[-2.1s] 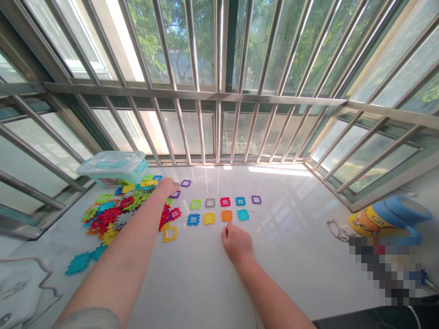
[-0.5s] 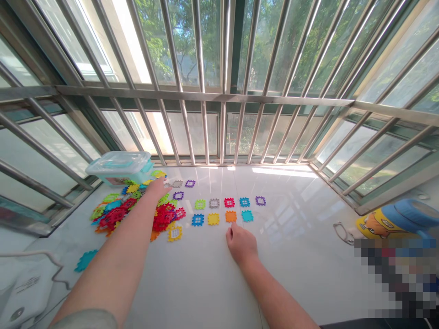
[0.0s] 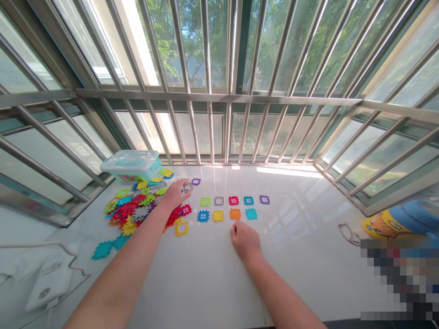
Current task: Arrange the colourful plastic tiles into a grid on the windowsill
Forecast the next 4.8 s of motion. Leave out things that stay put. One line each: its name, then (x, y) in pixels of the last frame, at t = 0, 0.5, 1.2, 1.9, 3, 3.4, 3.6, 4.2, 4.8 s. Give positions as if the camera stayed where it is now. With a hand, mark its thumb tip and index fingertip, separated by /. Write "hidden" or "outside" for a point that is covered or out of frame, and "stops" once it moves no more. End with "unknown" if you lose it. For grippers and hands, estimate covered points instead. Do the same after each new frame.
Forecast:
grey perforated tile: (186, 188) (210, 246) (209, 237) (209, 245) (210, 217) (217, 201) stops
left hand: (191, 190)/(189, 182) (206, 256)/(214, 250) (216, 259)/(216, 237) (205, 254)/(209, 252) (209, 222)/(211, 215) (218, 205)/(220, 198) (219, 204)/(221, 197) (217, 205)/(221, 197) (212, 229)/(215, 218)
right hand: (236, 226)/(237, 231) (230, 230)/(227, 221) (227, 229)/(226, 219) (226, 230)/(224, 218) (227, 230)/(226, 217) stops

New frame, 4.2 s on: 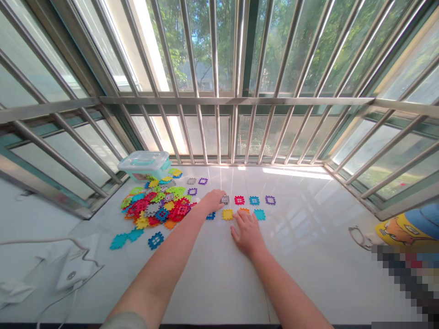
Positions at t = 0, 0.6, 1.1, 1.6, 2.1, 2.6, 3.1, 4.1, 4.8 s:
left hand: (223, 204)/(227, 196) (218, 226)/(222, 216) (198, 280)/(202, 276) (197, 267)/(199, 270) (185, 232)/(187, 229) (189, 235)/(190, 229) (190, 235)/(190, 232) (193, 233)/(187, 227) (193, 238)/(192, 228)
right hand: (233, 227)/(233, 216) (235, 226)/(234, 216) (242, 223)/(242, 215) (243, 224)/(243, 217) (242, 224)/(242, 218) stops

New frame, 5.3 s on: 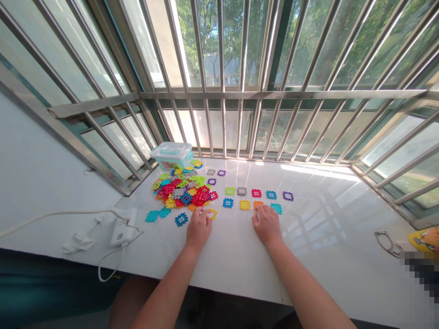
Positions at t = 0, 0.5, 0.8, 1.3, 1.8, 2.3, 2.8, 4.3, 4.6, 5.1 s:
yellow hollow frame tile: (212, 214) (214, 215) (213, 214) (214, 214) (215, 214) (220, 217) (232, 221) (241, 203) stops
solid yellow tile: (244, 205) (244, 205) (244, 205) (244, 205) (244, 205) (244, 205) (252, 205) (256, 205) stops
solid orange tile: (258, 205) (258, 205) (258, 205) (258, 205) (258, 205) (258, 205) (267, 207) (274, 208) stops
solid turquoise tile: (276, 208) (276, 208) (276, 208) (276, 208) (276, 208) (276, 208) (280, 208) (297, 208) (293, 207) (291, 209)
left hand: (207, 217)/(211, 212) (215, 220)/(214, 217) (214, 217)/(212, 212) (213, 218)/(214, 217) (214, 217)/(214, 210) (222, 223)/(222, 222) (235, 231)/(236, 228) (260, 221)/(259, 210) (260, 221)/(259, 211) (255, 217)/(254, 213)
right hand: (257, 214)/(256, 211) (255, 215)/(257, 221) (254, 215)/(257, 222) (255, 215)/(257, 221) (255, 215)/(257, 221) (251, 217)/(250, 207) (253, 214)/(254, 208) (282, 213)/(294, 209) (281, 213)/(287, 208) (276, 214)/(278, 221)

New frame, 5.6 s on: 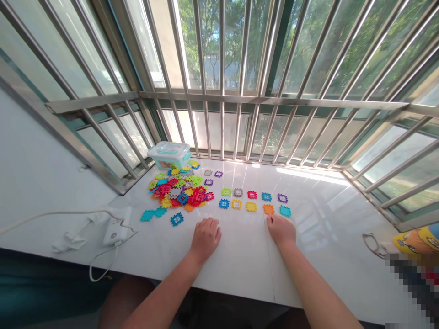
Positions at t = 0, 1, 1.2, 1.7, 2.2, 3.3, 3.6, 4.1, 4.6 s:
left hand: (217, 228)/(219, 225) (152, 207)/(152, 203) (153, 204)/(152, 199) (150, 192)/(153, 192) (151, 191)/(152, 193) (170, 205)/(169, 201) (177, 207)/(178, 202) stops

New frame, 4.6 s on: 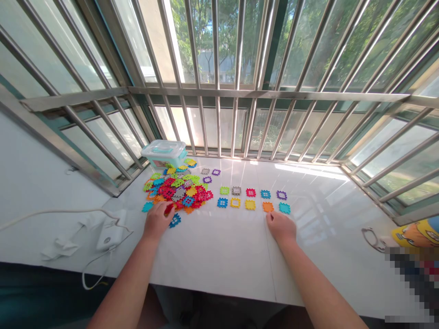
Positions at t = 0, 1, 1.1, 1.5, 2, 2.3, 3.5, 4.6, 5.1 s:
left hand: (173, 208)/(173, 203) (222, 207)/(224, 204) (222, 207)/(224, 204) (222, 208)/(223, 203) (222, 208)/(223, 204) (222, 207)/(222, 204) (221, 207)/(222, 203) (153, 180)/(150, 183) unknown
right hand: (272, 215)/(272, 222) (274, 213)/(278, 210) (275, 213)/(279, 209) (275, 213)/(278, 212) (274, 213)/(278, 211) (275, 213)/(279, 210) (273, 214)/(274, 220) stops

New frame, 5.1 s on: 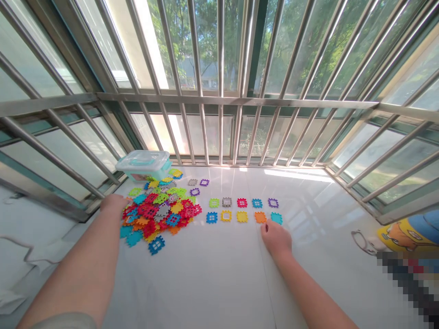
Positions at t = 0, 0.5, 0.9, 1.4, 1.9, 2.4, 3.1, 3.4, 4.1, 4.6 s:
solid yellow tile: (242, 217) (242, 217) (242, 217) (242, 216) (253, 234) (247, 237) (199, 235) (201, 237) stops
solid orange tile: (260, 218) (260, 218) (260, 218) (260, 218) (260, 218) (260, 218) (253, 233) (256, 226) (262, 219) (262, 219)
orange hollow frame tile: hidden (179, 211) (235, 246) (234, 242) (238, 228) (247, 218) stops
right hand: (267, 225)/(267, 230) (267, 224)/(267, 231) (265, 225)/(266, 229) (256, 232)/(247, 222) (257, 240)/(257, 243) (258, 238)/(254, 230) (255, 241)/(254, 243) (256, 236)/(254, 233) (263, 231)/(268, 217) (264, 231)/(272, 218)

